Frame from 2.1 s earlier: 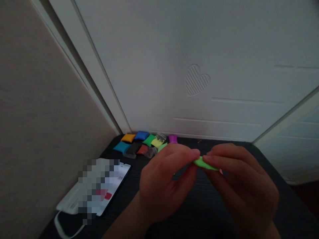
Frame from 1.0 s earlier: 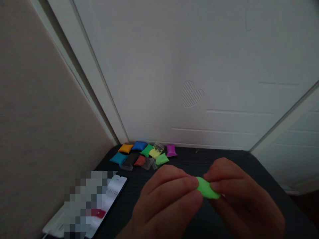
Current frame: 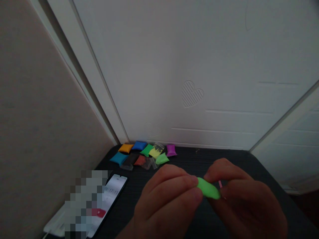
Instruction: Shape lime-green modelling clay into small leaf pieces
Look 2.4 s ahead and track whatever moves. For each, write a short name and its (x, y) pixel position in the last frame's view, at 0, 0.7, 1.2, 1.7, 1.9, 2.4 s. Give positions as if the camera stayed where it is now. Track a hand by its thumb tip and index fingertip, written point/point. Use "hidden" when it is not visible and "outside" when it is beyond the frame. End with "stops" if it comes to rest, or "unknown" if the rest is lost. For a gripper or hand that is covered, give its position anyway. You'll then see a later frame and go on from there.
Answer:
lime-green clay leaf piece: (207, 189) (205, 181) (199, 172) (200, 179) (201, 181) (208, 176)
left hand: (192, 195)/(198, 197) (191, 185)/(187, 166) (194, 185)/(189, 159) (199, 198)/(196, 166) (202, 198)/(199, 168) (198, 193)/(187, 159)
right hand: (212, 195)/(219, 199) (209, 190)/(212, 184) (202, 176)/(196, 164) (203, 177)/(200, 184) (205, 179)/(201, 185) (208, 178)/(206, 180)

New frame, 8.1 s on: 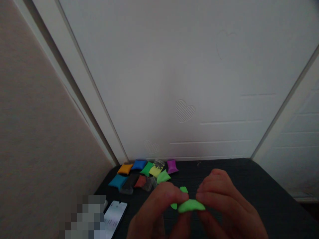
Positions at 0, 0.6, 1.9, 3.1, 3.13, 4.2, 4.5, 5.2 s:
lime-green clay leaf piece: (191, 206) (190, 197) (193, 209) (191, 215) (191, 215) (191, 212) (193, 212) (193, 214)
left hand: (185, 200)/(178, 187) (186, 193)/(178, 171) (183, 210)/(183, 205) (179, 207)/(181, 200) (179, 207)/(181, 201) (186, 216)/(188, 212) (186, 215)/(189, 212) (187, 217)/(189, 216)
right hand: (202, 208)/(199, 200) (196, 212)/(188, 192) (194, 216)/(191, 202) (193, 225)/(193, 211) (194, 225)/(193, 211) (193, 221)/(194, 210) (194, 221)/(195, 209) (195, 222)/(194, 215)

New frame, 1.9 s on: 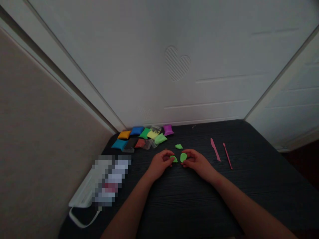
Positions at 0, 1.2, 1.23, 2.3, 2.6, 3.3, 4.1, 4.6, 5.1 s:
left hand: (175, 159)/(175, 156) (172, 158)/(174, 153) (172, 158)/(174, 154) (177, 162)/(179, 160) (177, 161)/(179, 159) (178, 162)/(179, 162) stops
right hand: (184, 162)/(182, 153) (184, 168)/(183, 159) (184, 168)/(184, 159) (183, 165)/(184, 158) (183, 164)/(185, 157) (185, 165)/(184, 161) stops

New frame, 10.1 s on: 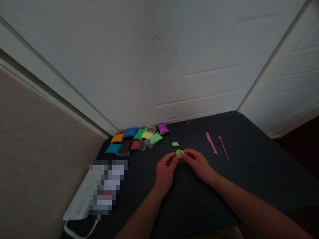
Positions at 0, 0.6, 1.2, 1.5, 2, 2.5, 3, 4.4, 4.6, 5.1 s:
left hand: (178, 156)/(179, 153) (179, 158)/(181, 155) (180, 160)/(179, 165) (180, 160)/(179, 166) (180, 160)/(179, 166) (179, 159)/(179, 163) (179, 162)/(179, 165) (178, 160)/(178, 156) stops
right hand: (182, 155)/(179, 157) (183, 157)/(182, 161) (183, 158)/(181, 162) (182, 159)/(182, 162) (182, 158)/(182, 162) (182, 159)/(183, 163) (183, 160)/(183, 162) (183, 160)/(182, 156) stops

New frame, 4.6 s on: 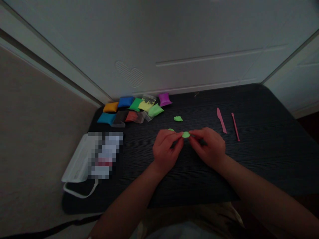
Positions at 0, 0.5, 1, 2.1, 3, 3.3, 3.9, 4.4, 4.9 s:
right hand: (190, 139)/(188, 135) (189, 138)/(188, 133) (189, 138)/(187, 134) (191, 132)/(190, 131) (191, 135)/(189, 132) (191, 136)/(188, 132) (191, 137)/(187, 135) (190, 136)/(186, 133) (188, 136)/(187, 134)

